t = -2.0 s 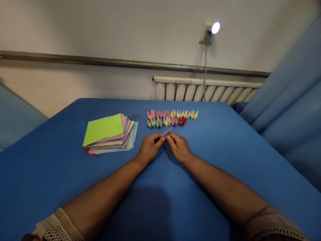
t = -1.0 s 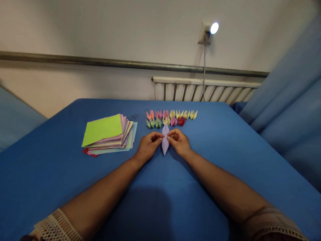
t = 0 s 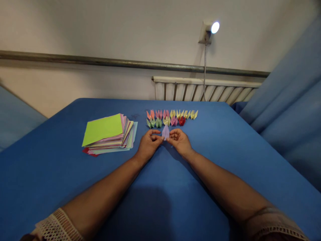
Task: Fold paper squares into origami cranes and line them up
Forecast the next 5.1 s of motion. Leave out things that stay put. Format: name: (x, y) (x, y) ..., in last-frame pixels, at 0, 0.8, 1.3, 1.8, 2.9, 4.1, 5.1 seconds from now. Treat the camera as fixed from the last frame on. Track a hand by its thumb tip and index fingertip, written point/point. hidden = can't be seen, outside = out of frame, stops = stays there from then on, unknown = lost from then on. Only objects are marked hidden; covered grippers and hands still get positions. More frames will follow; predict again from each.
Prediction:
lavender origami paper crane: (166, 133) (166, 135) (164, 138) (163, 140) (164, 135) (167, 135) (167, 135)
right hand: (166, 139)/(171, 134) (166, 137)/(170, 139) (164, 139)/(169, 142) (164, 141)/(168, 144) (165, 138)/(168, 139) stops

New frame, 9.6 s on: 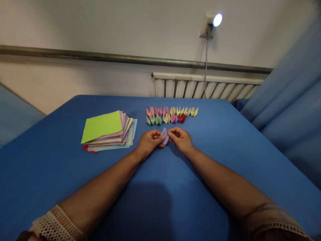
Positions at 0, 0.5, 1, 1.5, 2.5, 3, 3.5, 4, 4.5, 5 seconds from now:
lavender origami paper crane: (165, 137) (163, 134) (163, 134) (165, 133) (165, 133) (165, 132) (165, 132) (165, 129) (164, 131) (163, 132)
left hand: (168, 138)/(165, 137) (166, 135)/(162, 135) (165, 134)/(162, 132) (167, 135)/(163, 134) (164, 135)/(162, 132) (164, 134)/(163, 135) (162, 131)/(160, 135) (166, 136)/(163, 133) (163, 133)/(159, 136) (164, 135)/(161, 140)
right hand: (167, 133)/(168, 134) (168, 132)/(169, 133) (163, 138)/(167, 143) (161, 140)/(162, 143) (162, 140)/(164, 143) (163, 139)/(164, 142) (163, 137)/(164, 141) (163, 134)/(165, 139) (162, 136)/(165, 140) (161, 137)/(164, 141)

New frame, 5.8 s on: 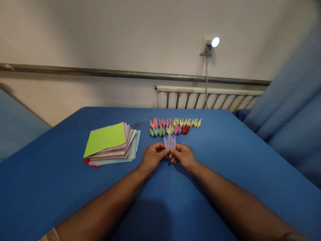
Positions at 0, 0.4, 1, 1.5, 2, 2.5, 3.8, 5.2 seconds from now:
lavender origami paper crane: (170, 143) (170, 142) (165, 147) (163, 145) (162, 144) (167, 148) stops
left hand: (172, 150)/(169, 151) (170, 149)/(166, 151) (170, 147)/(170, 146) (169, 144)/(169, 143) (168, 144)/(166, 142) (173, 149)/(173, 148) (175, 149)/(173, 151) (172, 148)/(172, 148)
right hand: (168, 149)/(170, 154) (169, 148)/(170, 153) (166, 153)/(168, 159) (168, 152)/(169, 159) (169, 152)/(168, 156) (173, 146)/(172, 147) (176, 150)/(174, 151) (175, 149)/(172, 148)

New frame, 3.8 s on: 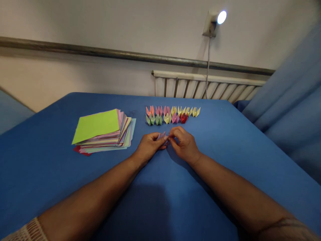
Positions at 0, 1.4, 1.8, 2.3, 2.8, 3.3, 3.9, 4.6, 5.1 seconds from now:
left hand: (170, 137)/(168, 140) (168, 136)/(168, 136) stops

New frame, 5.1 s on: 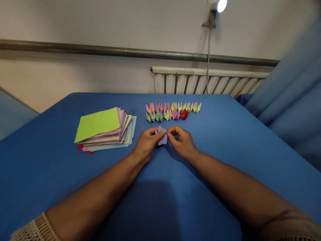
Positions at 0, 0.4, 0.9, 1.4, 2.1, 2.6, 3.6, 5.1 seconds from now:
lavender origami paper crane: (161, 136) (161, 135) (162, 137) (162, 137) (162, 138) (162, 137) (167, 127) (167, 132)
right hand: (170, 134)/(168, 136) (166, 138)/(165, 136) (168, 134)/(167, 135) (167, 134)/(167, 137) (167, 134)/(168, 137) (165, 137)/(167, 139) (171, 128)/(171, 130) (170, 133)/(171, 130)

